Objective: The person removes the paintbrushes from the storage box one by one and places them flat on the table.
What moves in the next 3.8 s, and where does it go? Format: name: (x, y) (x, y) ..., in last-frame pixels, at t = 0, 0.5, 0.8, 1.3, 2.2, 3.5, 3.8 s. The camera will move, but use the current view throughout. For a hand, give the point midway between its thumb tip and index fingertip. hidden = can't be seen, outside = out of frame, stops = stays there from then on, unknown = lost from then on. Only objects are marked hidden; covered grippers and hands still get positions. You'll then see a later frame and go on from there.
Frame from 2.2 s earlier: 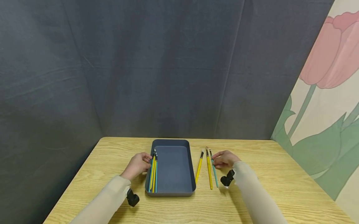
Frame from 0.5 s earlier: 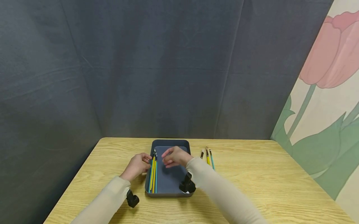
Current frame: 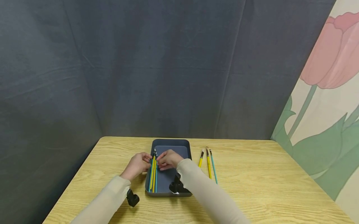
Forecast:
thin teal paintbrush: (156, 173) (156, 173) (156, 173) (157, 173) (158, 173) (161, 172) (165, 168)

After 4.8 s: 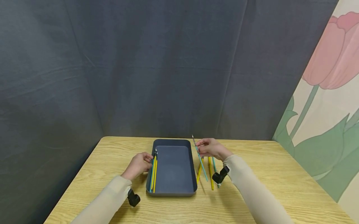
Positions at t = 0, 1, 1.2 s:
thin teal paintbrush: (200, 159) (220, 166) (219, 167)
right hand: (201, 148) (222, 157) (221, 158)

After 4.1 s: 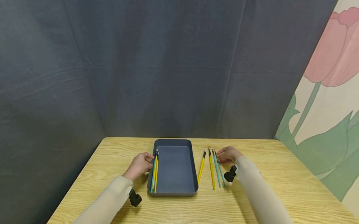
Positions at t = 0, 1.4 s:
right hand: (221, 158) (175, 150)

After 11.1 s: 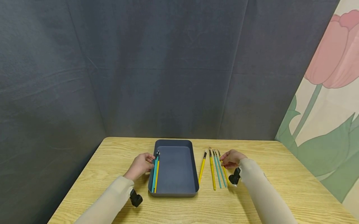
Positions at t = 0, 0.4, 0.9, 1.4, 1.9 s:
right hand: (225, 163) (223, 154) (208, 145) (183, 146) (166, 155)

